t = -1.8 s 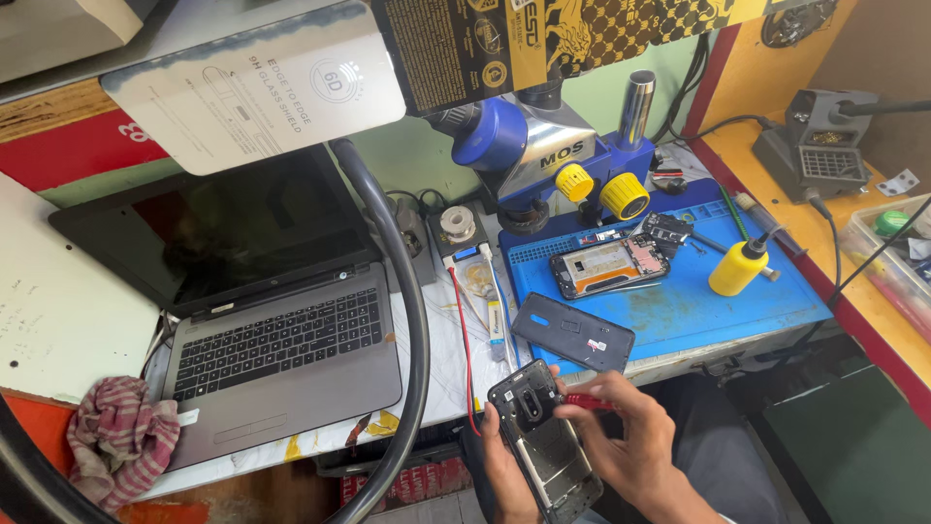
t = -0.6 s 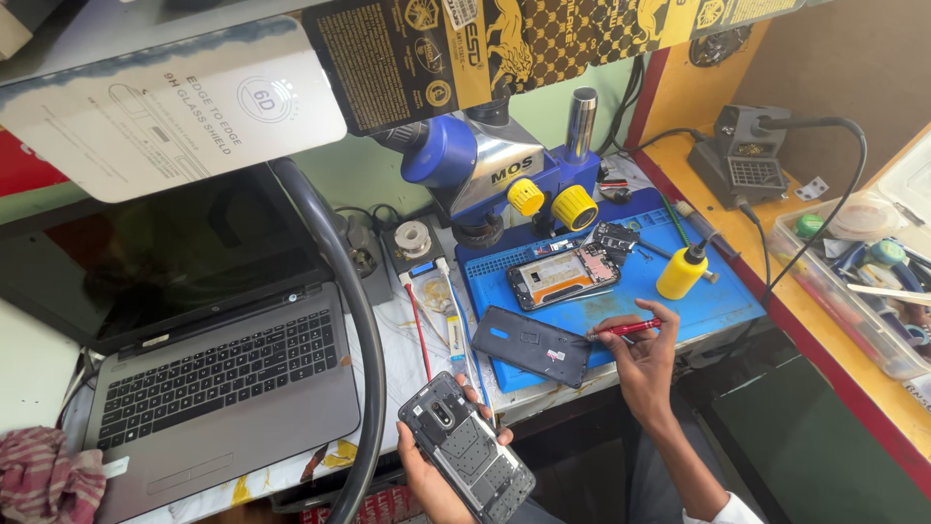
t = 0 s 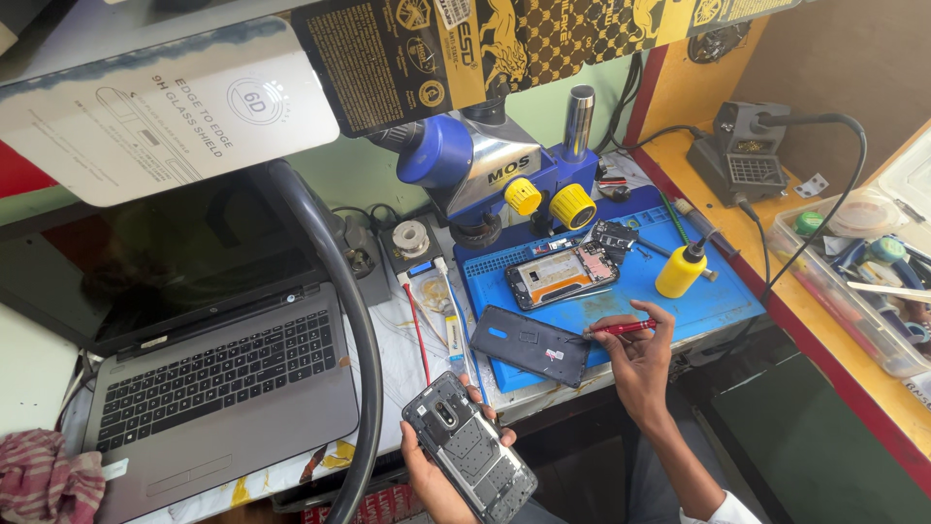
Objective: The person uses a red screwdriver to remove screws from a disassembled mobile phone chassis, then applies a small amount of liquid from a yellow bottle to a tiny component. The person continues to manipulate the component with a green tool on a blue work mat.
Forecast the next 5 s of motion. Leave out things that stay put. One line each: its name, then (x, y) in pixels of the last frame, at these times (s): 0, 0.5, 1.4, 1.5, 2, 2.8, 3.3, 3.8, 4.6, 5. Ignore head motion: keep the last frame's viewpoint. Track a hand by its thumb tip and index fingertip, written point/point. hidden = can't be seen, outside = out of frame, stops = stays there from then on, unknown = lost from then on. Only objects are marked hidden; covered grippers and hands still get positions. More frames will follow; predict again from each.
black phone chassis with exposed back: (468, 448) (466, 449) (465, 451) (466, 449) (469, 449) (504, 452) (523, 463) stops
red screwdriver: (621, 327) (592, 332) (606, 331) (617, 328) (638, 341) (616, 357) (555, 398) (554, 397) (557, 398) (556, 411)
left hand: (400, 423)/(458, 382) (398, 423)/(457, 382) (398, 426)/(456, 383) (398, 425)/(456, 383) (403, 422)/(460, 380) (437, 416)/(500, 379) (460, 420)/(510, 398) (464, 419)/(511, 401) (465, 418)/(519, 393) (465, 415)/(517, 390)
right hand: (600, 333)/(632, 304) (580, 341)/(603, 309) (589, 335)/(616, 310) (597, 332)/(629, 309) (619, 350)/(647, 313) (604, 368)/(630, 329) (537, 412)/(566, 368) (537, 414)/(564, 376) (538, 414)/(569, 377) (538, 423)/(572, 390)

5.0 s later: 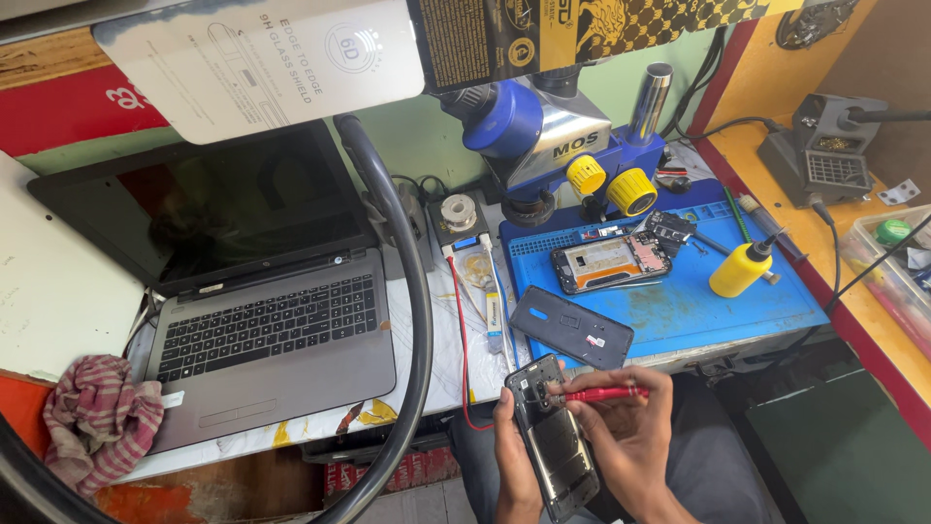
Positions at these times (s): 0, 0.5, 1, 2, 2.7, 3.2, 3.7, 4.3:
red screwdriver: (596, 394) (582, 404) (576, 399) (578, 400) (580, 408) (589, 403) (589, 402) (599, 398)
right hand: (576, 404)/(615, 375) (556, 406)/(586, 388) (557, 405)/(578, 377) (567, 402)/(581, 381) (566, 413)/(582, 384) (565, 403)/(610, 379) (575, 404)/(607, 386) (581, 408)/(624, 372)

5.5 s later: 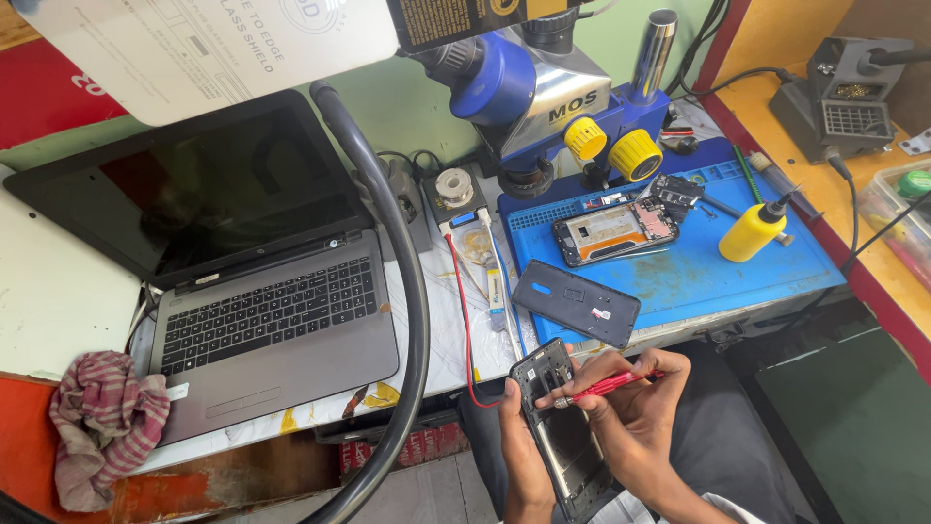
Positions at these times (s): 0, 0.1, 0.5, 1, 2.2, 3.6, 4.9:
red screwdriver: (602, 386) (601, 386) (598, 387) (598, 387) (597, 384) (599, 382) (577, 414)
left hand: (507, 381)/(560, 353) (506, 382)/(560, 352) (502, 381)/(558, 355) (501, 382)/(551, 351) (501, 384)/(548, 354) (502, 382)/(551, 356) (497, 393)/(537, 350)
right hand: (579, 396)/(631, 372) (578, 396)/(629, 372) (575, 400)/(623, 373) (578, 398)/(629, 375) (575, 395)/(621, 368) (579, 396)/(624, 365) (554, 429)/(554, 418)

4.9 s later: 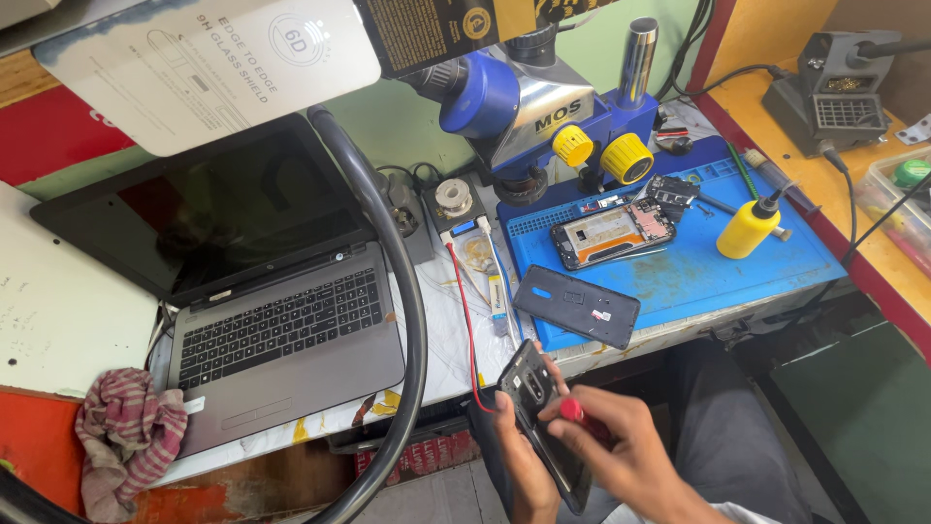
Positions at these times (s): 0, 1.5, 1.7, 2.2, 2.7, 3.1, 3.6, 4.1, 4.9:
red screwdriver: (573, 412) (647, 420) (612, 418) (604, 417) (607, 423) (611, 426) (600, 419) (607, 420) (607, 407)
left hand: (493, 393)/(533, 351) (485, 389)/(563, 354) (491, 393)/(559, 361) (494, 395)/(556, 363) (492, 389)/(553, 361) (496, 393)/(552, 366) (491, 394)/(551, 363) (497, 394)/(545, 366) (499, 386)/(549, 380)
right hand: (551, 428)/(550, 417) (643, 413)/(601, 427) (577, 436)/(567, 419) (569, 427)/(559, 416) (570, 431)/(564, 425) (569, 430)/(565, 426) (564, 430)/(554, 418) (565, 429)/(567, 427) (570, 415)/(564, 413)

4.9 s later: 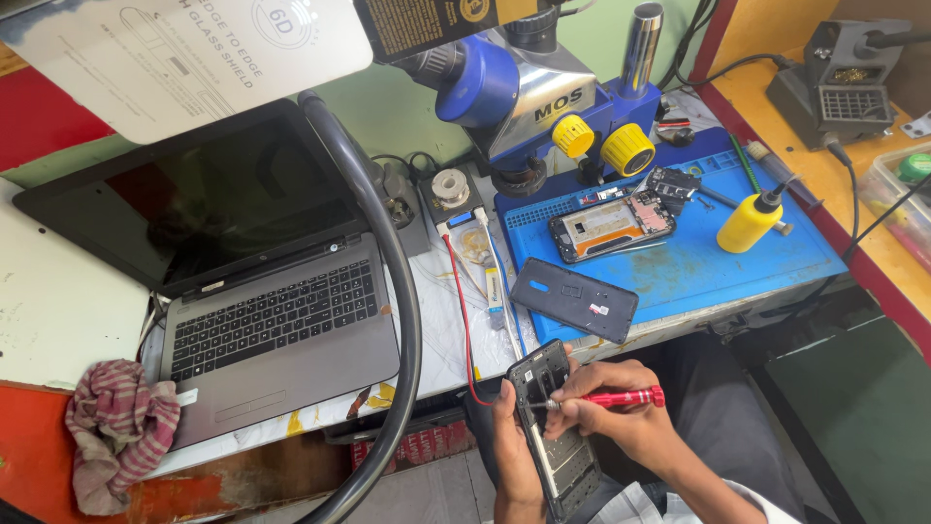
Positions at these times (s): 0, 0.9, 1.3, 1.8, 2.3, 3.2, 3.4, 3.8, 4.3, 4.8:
black phone chassis with exposed back: (554, 429) (555, 427) (553, 428) (555, 425) (561, 421) (534, 418) (509, 416) (510, 408) (511, 407) (542, 420)
red screwdriver: (608, 399) (611, 400) (612, 403) (610, 388) (623, 410) (682, 310) (692, 302) (666, 304) (665, 296) (616, 333)
left hand: (499, 378)/(549, 372) (502, 378)/(559, 355) (501, 385)/(555, 359) (502, 378)/(552, 355) (507, 375)/(554, 351) (470, 375)/(519, 355) (449, 378)/(500, 357) (450, 372)/(500, 348) (449, 368)/(500, 342) (474, 369)/(545, 340)
right hand: (570, 408)/(565, 405) (573, 410)/(568, 410) (571, 412)/(568, 412) (574, 393)/(568, 390) (574, 405)/(563, 398) (675, 299)/(644, 285) (686, 284)/(670, 277) (634, 305)/(632, 300) (644, 296)/(638, 287) (614, 342)/(622, 299)

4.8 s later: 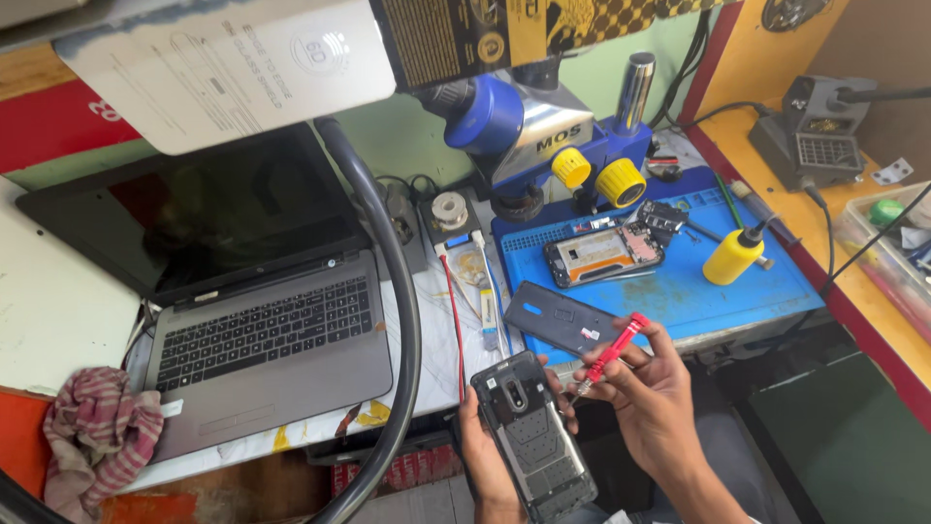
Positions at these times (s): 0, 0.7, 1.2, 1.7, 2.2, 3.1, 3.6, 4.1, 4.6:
black phone chassis with exposed back: (534, 438) (483, 433) (479, 436) (479, 431) (481, 430) stops
red screwdriver: (610, 355) (585, 424) (587, 419) (585, 419) (587, 418) (572, 456) (559, 456) (552, 453) (566, 450)
left hand: (468, 384)/(540, 358) (408, 403)/(474, 355) (405, 406)/(471, 358) (409, 399)/(471, 356) (409, 397)/(473, 354) (415, 392)/(478, 353) stops
right hand: (607, 364)/(616, 323) (579, 435)/(589, 369) (577, 429)/(597, 380) (575, 427)/(598, 381) (577, 427)/(601, 381) (560, 472)/(591, 442) (543, 462)/(560, 439) (553, 469)/(564, 446) (542, 462)/(576, 426)

